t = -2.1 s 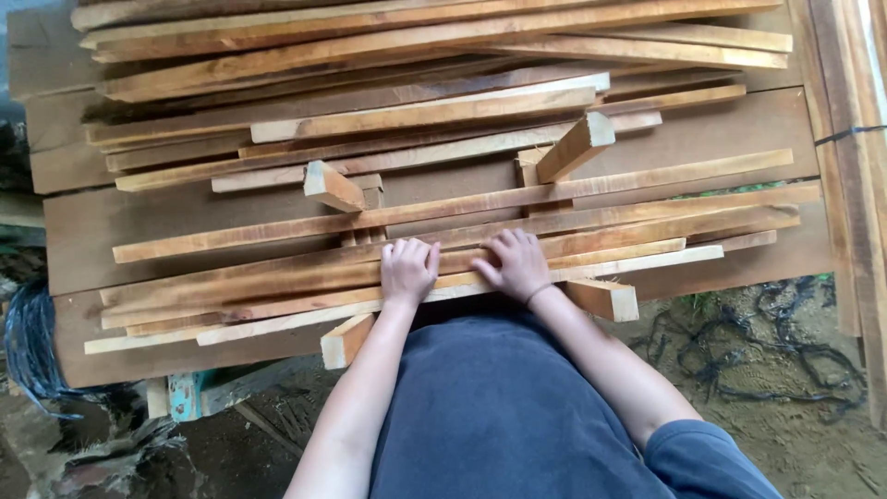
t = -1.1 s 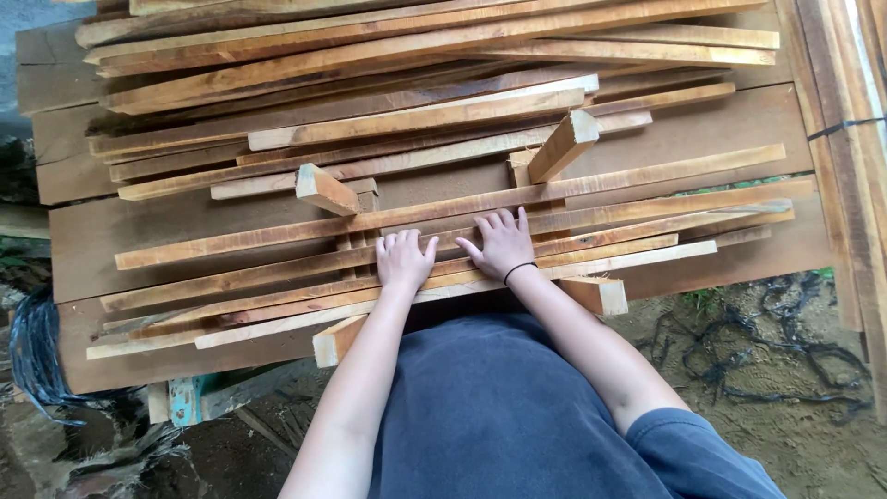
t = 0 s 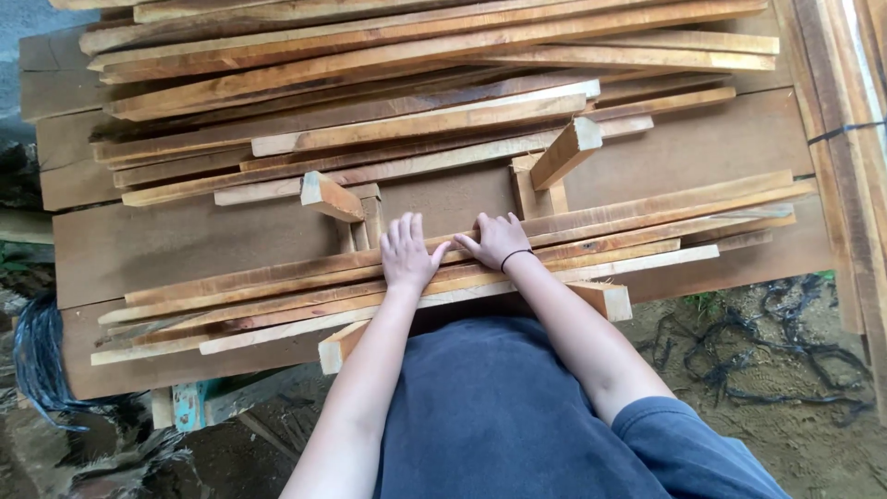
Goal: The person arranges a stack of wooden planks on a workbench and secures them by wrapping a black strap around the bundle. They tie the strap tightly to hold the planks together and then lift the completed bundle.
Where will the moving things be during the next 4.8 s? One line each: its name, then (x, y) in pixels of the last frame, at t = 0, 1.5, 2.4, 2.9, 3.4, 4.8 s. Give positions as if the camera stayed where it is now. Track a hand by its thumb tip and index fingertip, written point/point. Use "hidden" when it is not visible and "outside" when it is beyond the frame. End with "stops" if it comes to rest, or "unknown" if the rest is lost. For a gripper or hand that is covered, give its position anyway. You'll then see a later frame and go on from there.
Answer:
bundle of wooden planks: (452, 272) (453, 269) (458, 272) (453, 276) (453, 278) (456, 232)
left hand: (448, 244)/(419, 217) (436, 230)/(426, 253) (449, 259)/(436, 255) (424, 298)/(434, 322) (427, 283)/(429, 295) (430, 217)/(415, 204)
right hand: (458, 237)/(480, 233) (454, 259)/(467, 235) (455, 293)/(461, 246) (485, 294)/(462, 247) (485, 298)/(463, 248) (473, 206)/(481, 191)

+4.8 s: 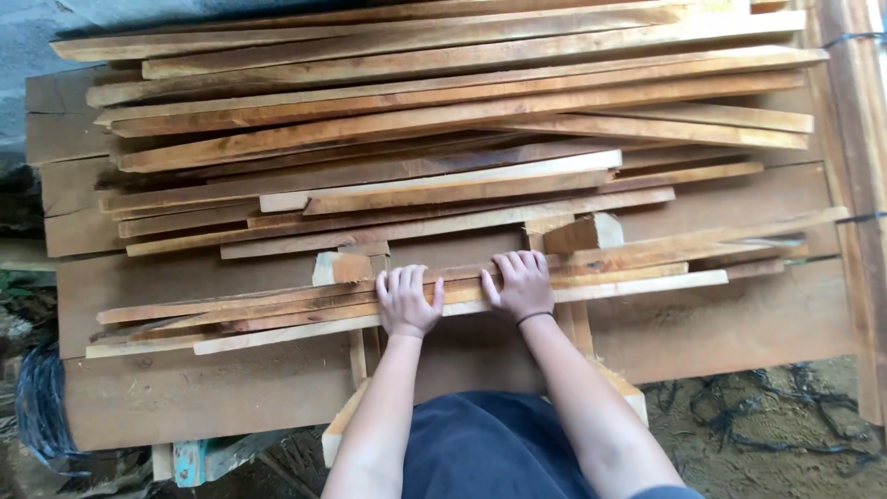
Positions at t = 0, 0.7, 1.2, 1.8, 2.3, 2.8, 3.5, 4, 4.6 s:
bundle of wooden planks: (464, 290) (463, 285) (403, 293) stops
black plastic strap: (39, 402) (39, 402) (39, 402) (39, 402) (39, 402) (39, 402) (106, 422) (162, 428) (271, 357)
black plastic strap: hidden hidden hidden hidden hidden hidden (64, 410) (123, 376) (97, 399)
left hand: (441, 285)/(425, 269) (442, 279)/(425, 264) (447, 285)/(440, 286) (106, 424)/(106, 423) (52, 452)/(55, 451) (83, 420)/(76, 413) (114, 412)/(118, 410) (142, 412)/(141, 410) (237, 371)/(240, 370)
right hand: (485, 275)/(493, 259) (487, 268)/(493, 253) (462, 268)/(460, 272) (86, 426)/(82, 421) (34, 455)/(35, 450) (84, 409)/(89, 403) (110, 397)/(137, 377) (134, 372)/(137, 372) (188, 302)/(203, 299)

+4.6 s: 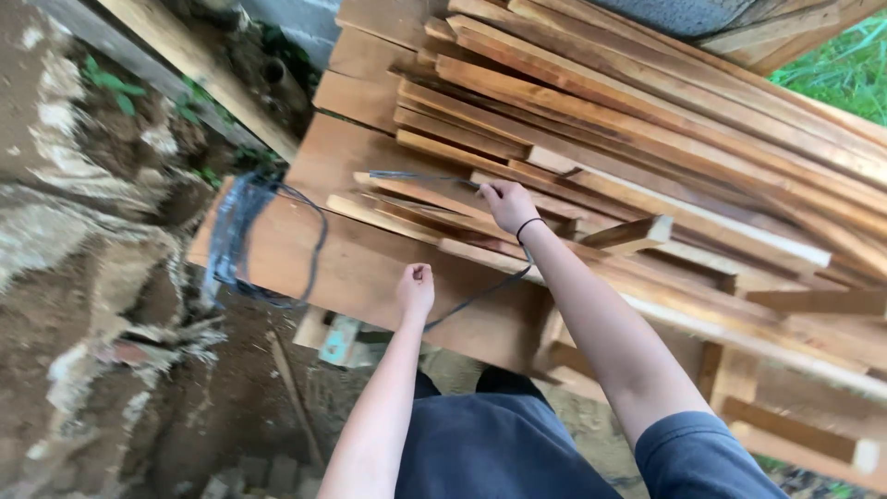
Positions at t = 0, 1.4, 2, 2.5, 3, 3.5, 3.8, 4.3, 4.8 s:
black plastic strap: (524, 269) (557, 263) (566, 279) (545, 268) (529, 257) (543, 261) (542, 257) (540, 249) (540, 241)
left hand: (427, 268)/(426, 269) (471, 260)/(493, 238) (529, 295)/(527, 301) (513, 317)/(512, 330) (532, 308)/(526, 318) (551, 272)/(540, 284) (554, 231)/(549, 251) (554, 206)/(535, 218) (545, 213)/(532, 214)
right hand: (480, 188)/(480, 192) (516, 228)/(524, 225) (544, 224)/(540, 225) (549, 237)/(545, 232) (558, 210)/(544, 225) (548, 218)/(538, 226) (538, 231)/(532, 234) (538, 239)/(534, 245) (543, 225)/(536, 236)

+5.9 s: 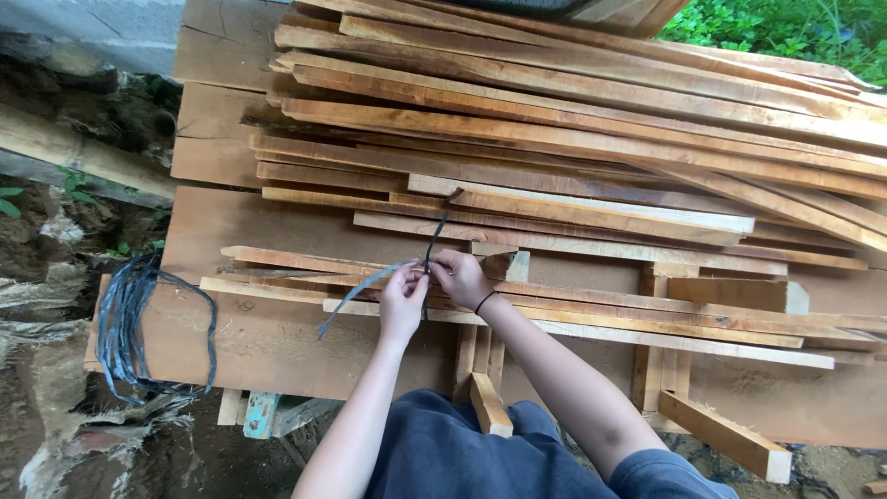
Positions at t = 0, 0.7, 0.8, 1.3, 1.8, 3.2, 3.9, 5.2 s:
left hand: (427, 278)/(420, 264) (431, 273)/(437, 275) (432, 270)/(433, 270) (424, 265)/(422, 266) (423, 269)/(400, 258) (424, 264)/(397, 250) (408, 280)/(398, 277) (439, 311)/(436, 320)
right hand: (431, 266)/(427, 268) (419, 257)/(411, 254) (424, 250)/(415, 250) (428, 266)/(424, 262) (427, 254)/(425, 262) (430, 271)/(425, 256) (433, 261)/(430, 264) (435, 250)/(436, 252)

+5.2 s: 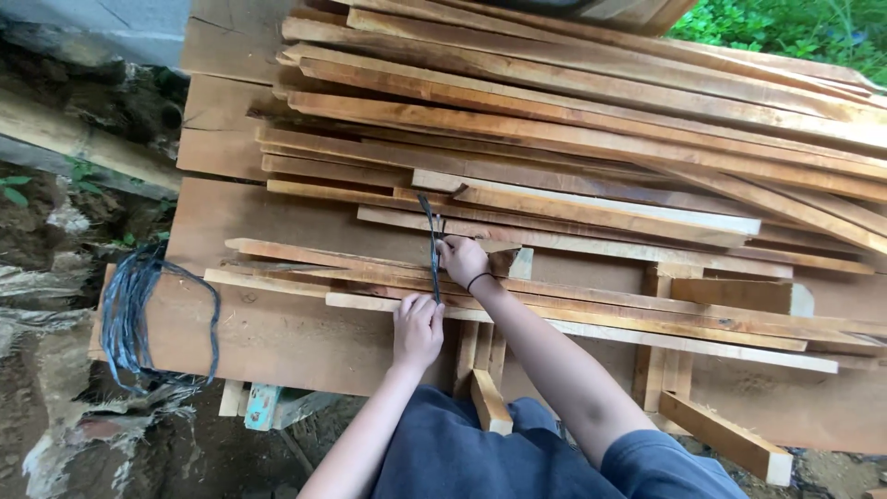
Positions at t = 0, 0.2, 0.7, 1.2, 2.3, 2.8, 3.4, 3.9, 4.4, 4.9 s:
left hand: (443, 306)/(440, 316) (443, 307)/(441, 317) (441, 309)/(437, 320) (441, 312)/(440, 321) (425, 234)/(430, 232) (411, 268)/(412, 268) (429, 264)/(428, 263) (424, 264)/(424, 264) (426, 262)/(426, 261) (431, 245)/(427, 248)
right hand: (439, 247)/(440, 248) (440, 265)/(444, 272) (436, 261)/(434, 263) (439, 252)/(435, 254) (430, 256)/(431, 260) (432, 255)/(429, 259) (428, 260)/(432, 248) (433, 261)/(432, 263) (430, 273)/(438, 267) (441, 262)/(447, 265)

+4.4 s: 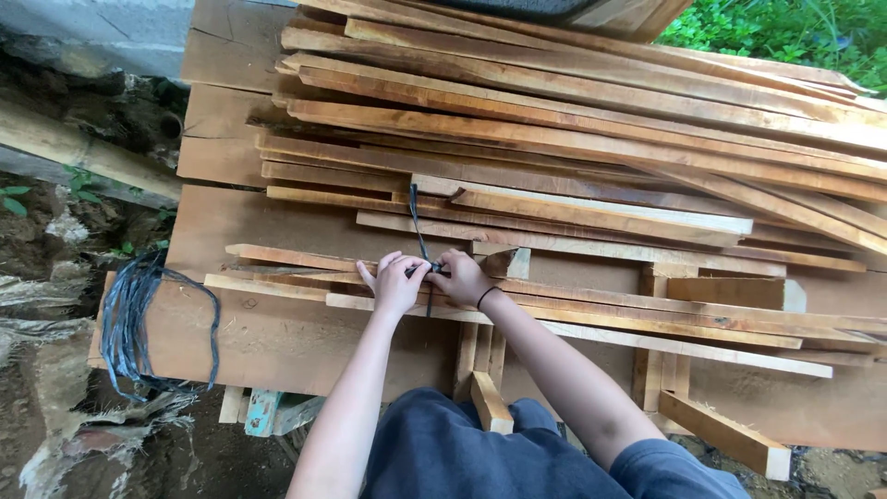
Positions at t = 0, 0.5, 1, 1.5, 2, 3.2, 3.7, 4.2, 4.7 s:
black plastic strap: (216, 302) (216, 302) (216, 302) (216, 302) (216, 302) (216, 302) (207, 299) (242, 286) (289, 319)
left hand: (427, 266)/(426, 265) (432, 248)/(428, 252) (417, 239)/(420, 242) (413, 234)/(417, 238) (391, 265)/(389, 261) (299, 397)/(298, 398) (209, 349)/(201, 345) (263, 335)/(263, 329) (233, 320)/(252, 318)
right hand: (430, 277)/(439, 271) (441, 267)/(447, 269) (451, 274)/(451, 275) (451, 280)/(449, 289) (471, 269)/(472, 263) (311, 347)/(313, 336) (250, 336)/(261, 327) (230, 292)/(244, 283) (251, 275)/(244, 272)

